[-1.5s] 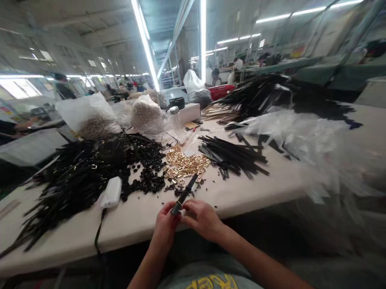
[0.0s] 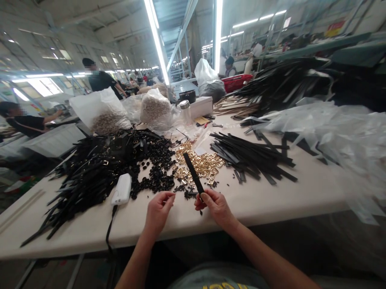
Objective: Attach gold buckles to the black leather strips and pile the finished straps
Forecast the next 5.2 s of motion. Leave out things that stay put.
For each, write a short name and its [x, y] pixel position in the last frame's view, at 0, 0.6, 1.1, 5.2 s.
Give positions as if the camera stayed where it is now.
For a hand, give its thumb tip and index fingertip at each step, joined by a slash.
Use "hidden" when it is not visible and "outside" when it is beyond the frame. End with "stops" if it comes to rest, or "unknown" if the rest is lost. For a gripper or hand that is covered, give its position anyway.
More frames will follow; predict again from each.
black leather strap with gold buckle: [194, 175] [189, 180] [186, 181] [180, 190]
left hand: [175, 197]/[176, 196] [172, 188]/[171, 189] [187, 197]/[184, 194] [191, 211]/[191, 207]
right hand: [201, 192]/[197, 199] [197, 198]/[195, 204] [192, 200]/[192, 205] unknown

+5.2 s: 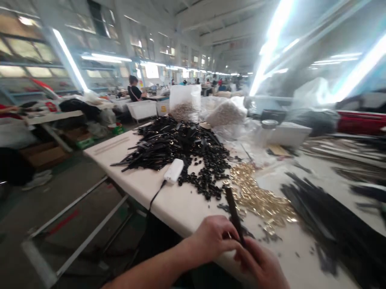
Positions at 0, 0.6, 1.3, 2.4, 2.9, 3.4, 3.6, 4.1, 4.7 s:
black leather strap with gold buckle: [235, 215] [235, 218] [232, 219] [231, 219] [227, 217] [220, 223] [215, 225] [218, 219] [217, 220]
left hand: [242, 249]/[242, 244] [238, 241]/[234, 238] [235, 248]/[241, 248] [238, 226]/[234, 221] [238, 236]/[237, 230] [243, 244]/[245, 246] [241, 242]/[241, 247] [233, 236]/[227, 231] [237, 241]/[234, 238]

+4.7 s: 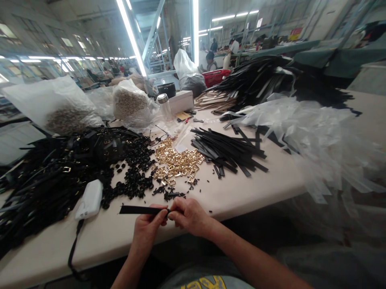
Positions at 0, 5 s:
black leather strap with gold buckle: [145, 210] [45, 226]
left hand: [166, 211]/[167, 209] [47, 195]/[39, 189]

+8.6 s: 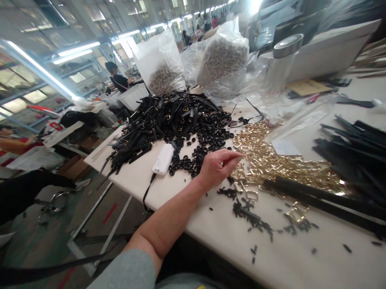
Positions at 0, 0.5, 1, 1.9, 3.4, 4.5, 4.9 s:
black leather strip: hidden hidden [342, 207] [265, 181] [273, 192] [289, 195] [284, 194]
black leather strip: hidden hidden [336, 197] [367, 211] stops
small gold buckle: hidden hidden hidden hidden [251, 174] [268, 182] [262, 185]
left hand: [241, 159]/[245, 157] [230, 151]/[233, 148] [236, 156]/[239, 155] [244, 159]/[247, 154] [255, 171]/[247, 171] [261, 184]/[275, 186] [258, 176]/[252, 183]

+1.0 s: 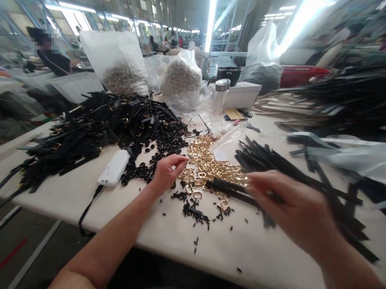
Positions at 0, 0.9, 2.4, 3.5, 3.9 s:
black leather strip: [238, 193] [204, 181] [209, 189] [217, 190] [214, 190]
black leather strip: [238, 188] [253, 194] stops
small gold buckle: hidden hidden [195, 177] [205, 182] [201, 185]
left hand: [186, 163]/[188, 161] [190, 165]/[194, 160] [198, 174]/[193, 175] [201, 184]/[208, 185] [199, 178]/[196, 184]
right hand: [252, 198]/[249, 187] [201, 184]/[199, 179] [204, 194]/[206, 194] [208, 186]/[209, 191] [210, 187]/[209, 188]

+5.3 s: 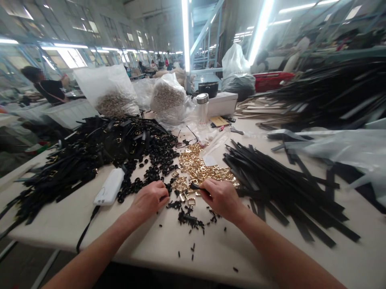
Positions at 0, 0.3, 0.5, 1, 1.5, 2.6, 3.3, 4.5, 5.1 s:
left hand: [169, 196]/[168, 202] [186, 181]/[184, 185] [192, 180]/[189, 183] [195, 186]/[192, 183] [198, 187]/[197, 187] [191, 207]/[192, 206] [190, 184]/[184, 182] [196, 187]/[191, 184] [197, 189]/[195, 188]
right hand: [201, 189]/[203, 192] [201, 188]/[202, 191] [202, 186]/[203, 190] [200, 188]/[201, 191] [198, 188]/[193, 182] [205, 185]/[205, 188] [199, 193]/[194, 197] [196, 193]/[193, 197] [197, 191]/[198, 195]

